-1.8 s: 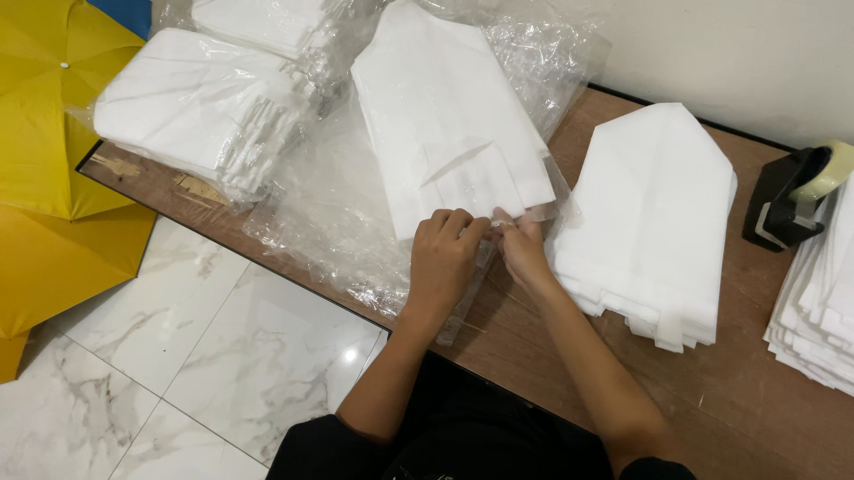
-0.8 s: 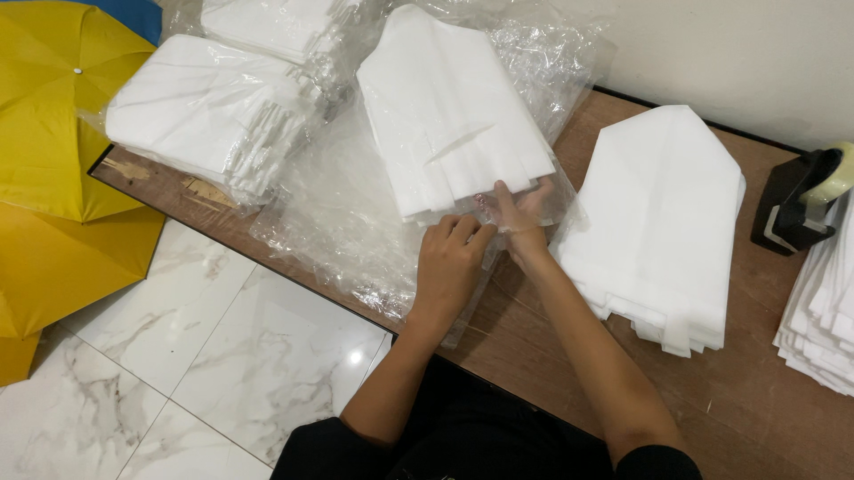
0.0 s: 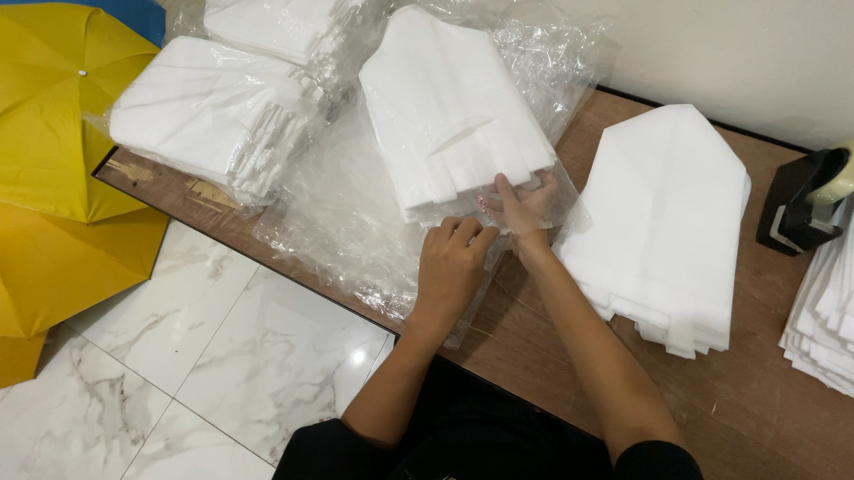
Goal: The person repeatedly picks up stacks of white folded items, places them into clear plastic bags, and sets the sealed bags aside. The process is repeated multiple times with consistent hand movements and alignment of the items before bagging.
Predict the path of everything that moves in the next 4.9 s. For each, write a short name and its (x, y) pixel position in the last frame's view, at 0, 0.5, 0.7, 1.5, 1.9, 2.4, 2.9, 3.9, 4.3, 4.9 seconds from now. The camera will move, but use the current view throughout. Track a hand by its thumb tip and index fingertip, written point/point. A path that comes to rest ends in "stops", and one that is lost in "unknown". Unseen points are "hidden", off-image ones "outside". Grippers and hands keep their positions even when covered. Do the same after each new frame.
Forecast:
left hand: (475, 240)/(492, 237) (477, 240)/(492, 237) (477, 240)/(492, 239) (481, 232)/(489, 226) (481, 233)/(491, 228) (483, 236)/(492, 230) (482, 240)/(493, 235) (484, 234)/(492, 230) (530, 284)/(528, 278) (481, 232)/(473, 197)
right hand: (500, 172)/(536, 170) (496, 172)/(533, 169) (494, 169)/(531, 166) (483, 187)/(508, 178) (480, 185)/(494, 172) (479, 178)/(491, 165) (477, 171)/(490, 158) (496, 204)/(502, 203) (489, 205)/(478, 171) (494, 212)/(480, 175)

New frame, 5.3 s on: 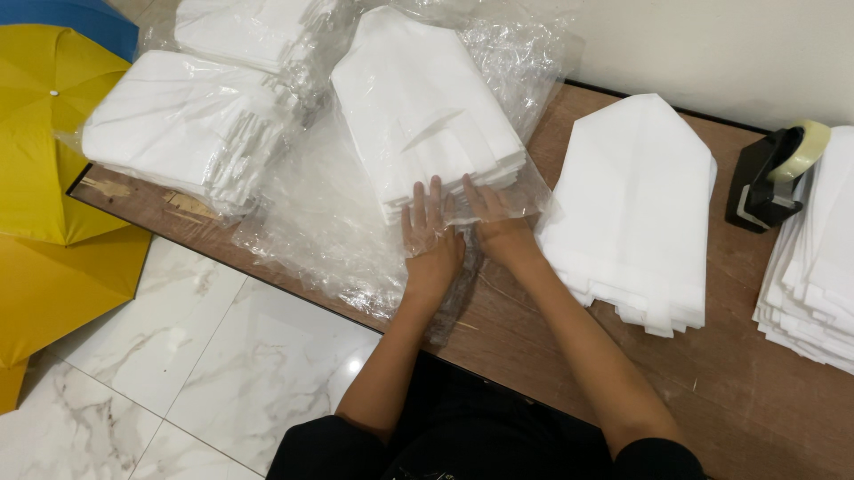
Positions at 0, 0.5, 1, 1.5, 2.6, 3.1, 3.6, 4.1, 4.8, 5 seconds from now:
white folded fabric bag: (632, 209) (632, 209) (632, 209) (632, 209) (632, 209) (632, 209) (632, 209) (634, 197) (646, 196) (693, 183)
left hand: (460, 235)/(451, 195) (463, 228)/(452, 195) (464, 232)/(452, 196) (463, 234)/(452, 197) (499, 242)/(466, 200) (598, 298)/(613, 255) (588, 282)/(601, 254) (583, 249)/(582, 242) (590, 271)/(592, 254) (591, 277)/(592, 261)
right hand: (483, 217)/(464, 180) (479, 224)/(473, 200) (481, 227)/(486, 224) (510, 256)/(507, 249) (631, 258)/(655, 234) (628, 255)/(655, 236) (602, 267)/(615, 242) (601, 272)/(600, 250) (691, 256)/(697, 244) (727, 252)/(768, 241)

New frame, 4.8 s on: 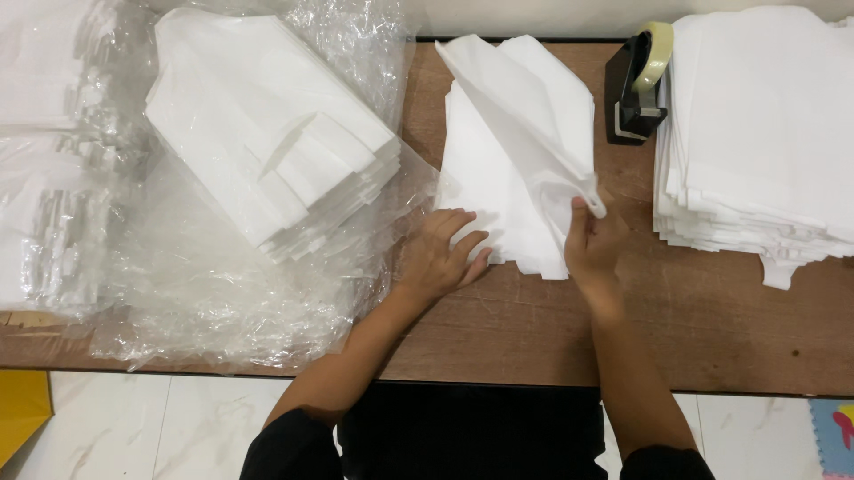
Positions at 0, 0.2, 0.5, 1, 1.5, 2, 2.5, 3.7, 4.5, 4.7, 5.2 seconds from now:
white folded fabric bag: (530, 140) (567, 117) (568, 126) (511, 147) (503, 143) (505, 172) (505, 191) (505, 200) (497, 215) (499, 211) (516, 223)
left hand: (490, 249)/(485, 232) (494, 253)/(490, 237) (500, 264)/(494, 237) (476, 241)/(451, 200) (486, 241)/(486, 224) (485, 272)/(469, 255) (414, 269)/(411, 187) (500, 287)/(477, 193) (509, 271)/(472, 213) (482, 261)/(463, 214) (354, 254)/(362, 194)
right hand: (579, 200)/(582, 184) (607, 191)/(639, 169) (615, 184)/(662, 168) (573, 202)/(627, 192) (657, 194)/(639, 178) (628, 184)/(584, 167) (546, 238)/(559, 168) (527, 248)/(555, 169) (507, 236)/(543, 177) (505, 237)/(542, 175) (527, 259)/(534, 190)

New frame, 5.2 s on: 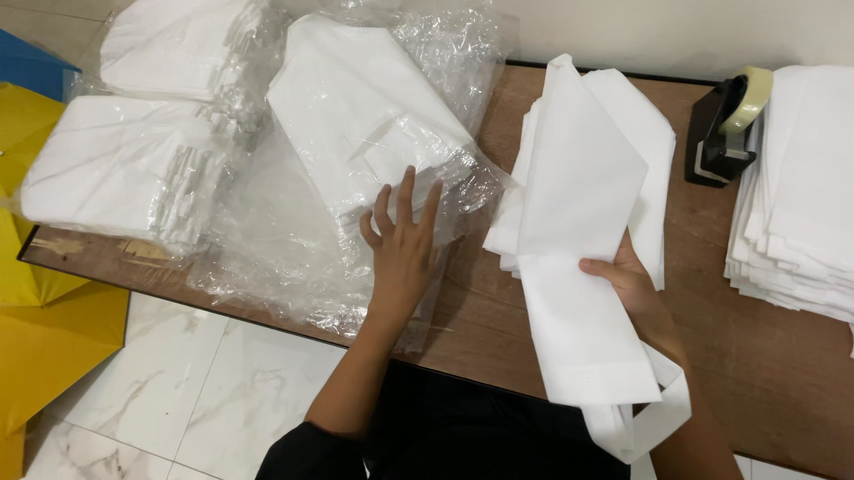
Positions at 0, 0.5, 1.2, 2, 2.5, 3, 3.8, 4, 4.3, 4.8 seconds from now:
white folded fabric bag: (576, 244) (543, 306) (513, 288) (488, 274) (469, 266) (454, 266) (462, 264) (460, 257) (461, 253) (452, 249)
left hand: (421, 241)/(440, 186) (404, 195)/(404, 185) (417, 202)/(412, 189) (420, 209)/(419, 204) (422, 212)/(422, 208) (419, 223)/(423, 213) (398, 236)/(394, 207) (394, 238)/(396, 217) (406, 235)/(410, 218) (437, 239)/(441, 209)
right hand: (586, 273)/(602, 210) (565, 298)/(543, 274) (539, 315)/(524, 248) (504, 275)/(484, 228) (494, 277)/(478, 222) (464, 252)/(467, 213) (508, 223)/(501, 196) (517, 215)/(510, 195) (514, 260)/(511, 212) (503, 243)/(494, 226)

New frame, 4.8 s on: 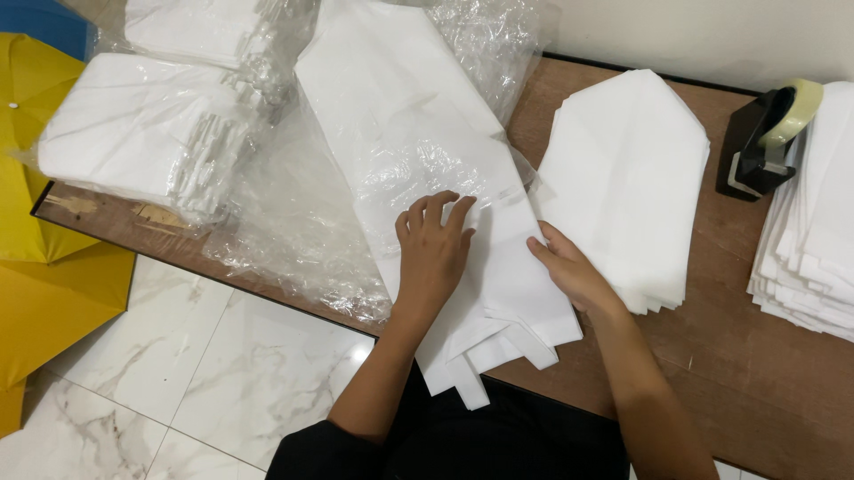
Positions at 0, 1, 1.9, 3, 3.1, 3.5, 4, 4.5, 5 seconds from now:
white folded fabric bag: (474, 243) (458, 203) (439, 158) (430, 132) (430, 127) (419, 117) (408, 111) (405, 104) (401, 97)
left hand: (461, 231)/(469, 201) (445, 209)/(450, 197) (449, 212)/(455, 202) (450, 219)/(457, 208) (450, 219)/(457, 209) (448, 224)/(459, 209) (449, 218)/(460, 209) stops
right hand: (528, 240)/(518, 223) (536, 289)/(526, 233) (518, 256)/(508, 217) (493, 220)/(504, 190) (490, 215)/(503, 184) (482, 198)/(492, 170) (457, 177)/(472, 154) (451, 167)/(470, 145) (450, 155)/(467, 144)

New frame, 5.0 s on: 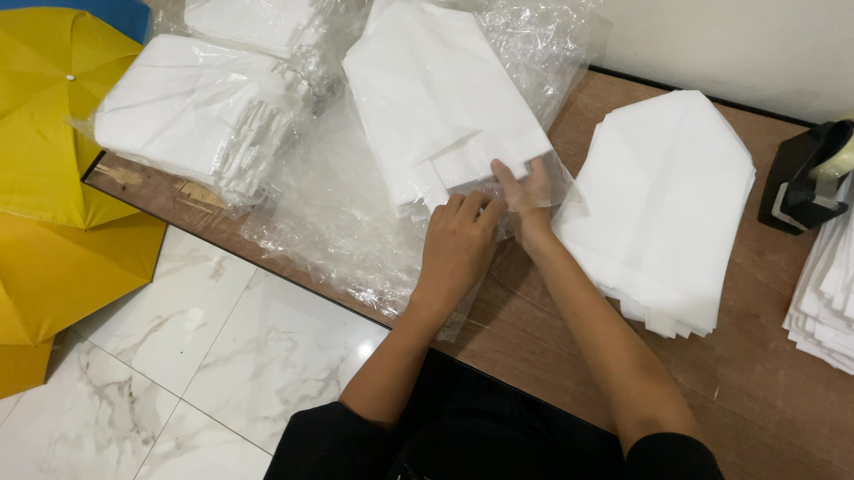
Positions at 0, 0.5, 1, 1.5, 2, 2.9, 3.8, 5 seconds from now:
white folded fabric bag: (662, 208) (662, 208) (662, 208) (662, 208) (662, 208) (654, 207) (660, 203) (677, 200)
left hand: (488, 217)/(499, 210) (489, 219)/(500, 212) (490, 225)/(500, 218) (472, 181)/(454, 145) (473, 202)/(453, 158) (471, 201)/(453, 158) (474, 204)/(456, 159) (622, 290)/(668, 247)
right hand: (492, 158)/(509, 149) (484, 153)/(505, 150) (486, 149)/(510, 142) (508, 217)/(545, 166) (603, 241)/(610, 220) (642, 255)/(735, 244) (694, 244)/(721, 251) (753, 234)/(753, 198)

